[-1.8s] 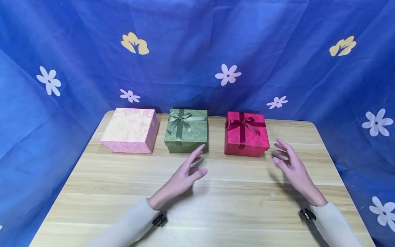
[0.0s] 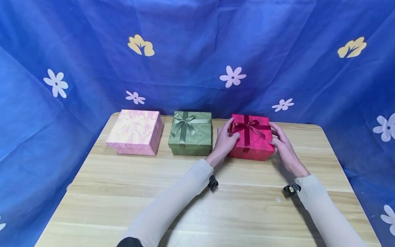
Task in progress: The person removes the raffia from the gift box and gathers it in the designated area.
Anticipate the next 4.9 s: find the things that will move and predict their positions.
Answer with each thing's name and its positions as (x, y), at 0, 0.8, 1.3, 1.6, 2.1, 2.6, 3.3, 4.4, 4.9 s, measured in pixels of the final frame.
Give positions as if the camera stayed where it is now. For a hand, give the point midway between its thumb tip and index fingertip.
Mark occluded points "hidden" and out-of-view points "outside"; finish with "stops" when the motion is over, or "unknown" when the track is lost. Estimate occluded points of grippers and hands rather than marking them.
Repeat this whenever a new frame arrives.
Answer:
red gift box lid with bow: (252, 133) (253, 131) (256, 127) (257, 126) (257, 126) (259, 130) (265, 129) (263, 156) (257, 165)
left hand: (226, 125) (227, 123) (226, 117) (227, 118) (226, 125) (226, 131) (226, 130) (228, 146) (226, 161)
right hand: (262, 132) (262, 129) (265, 126) (267, 123) (268, 127) (270, 134) (272, 132) (282, 152) (273, 166)

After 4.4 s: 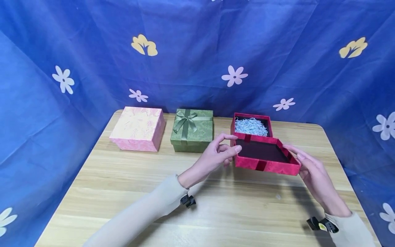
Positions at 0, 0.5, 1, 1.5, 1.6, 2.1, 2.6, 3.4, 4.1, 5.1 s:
red gift box lid with bow: (264, 154) (258, 162) (255, 170) (253, 174) stops
left hand: (229, 143) (227, 158) (225, 168) (223, 172) (223, 173) (224, 174) (226, 173) (226, 139) (235, 127) (236, 126)
right hand: (282, 151) (273, 164) (269, 172) (264, 177) (263, 177) (262, 179) (262, 175) (270, 138) (243, 122) (233, 129)

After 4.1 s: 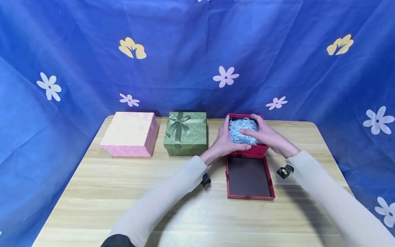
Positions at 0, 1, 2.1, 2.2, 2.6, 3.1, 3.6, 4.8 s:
light blue raffia bunch: (243, 131) (237, 129) (237, 128) (237, 128) (240, 128) (247, 126) (258, 118) (289, 122)
right hand: (236, 122) (227, 130) (225, 132) (225, 131) (229, 128) (238, 119) (248, 115) (286, 118)

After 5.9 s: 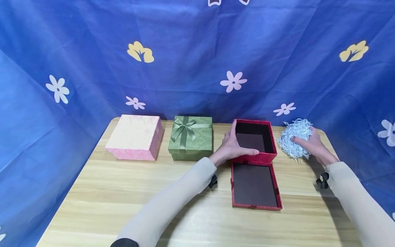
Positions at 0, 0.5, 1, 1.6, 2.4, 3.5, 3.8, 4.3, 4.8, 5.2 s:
left hand: (236, 133) (235, 133) (231, 128) (224, 126) (197, 127) (163, 130) (165, 130) (165, 129) (165, 128) (165, 123)
right hand: (293, 131) (296, 131) (299, 129) (297, 128) (258, 129) (205, 132) (200, 130) (197, 129) (198, 128) (197, 125)

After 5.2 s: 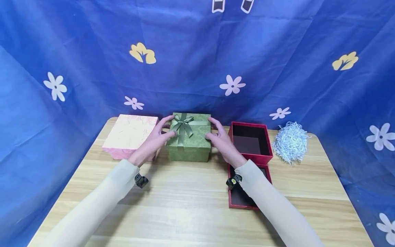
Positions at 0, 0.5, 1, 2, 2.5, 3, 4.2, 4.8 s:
green gift box lid with bow: (190, 130) (189, 129) (190, 128) (188, 136) (185, 156) (186, 168) (186, 182) (185, 181)
left hand: (164, 124) (158, 118) (159, 129) (154, 141) (149, 148) (151, 165) (154, 182) (155, 182)
right hand: (196, 126) (199, 122) (201, 130) (202, 141) (203, 152) (200, 168) (194, 186) (192, 183)

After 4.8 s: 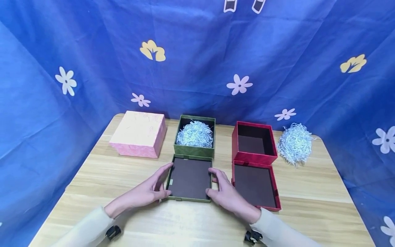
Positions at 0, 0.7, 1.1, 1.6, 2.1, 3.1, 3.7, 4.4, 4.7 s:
light blue raffia bunch: (195, 134) (195, 134) (195, 134) (195, 134) (191, 134) (185, 131) (186, 130) (190, 130) (194, 127)
left hand: (160, 178) (158, 153) (163, 141) (171, 130) (177, 127) stops
right hand: (197, 180) (204, 152) (198, 135) (188, 123) (184, 124) (173, 133) (172, 132) (177, 126) (184, 118)

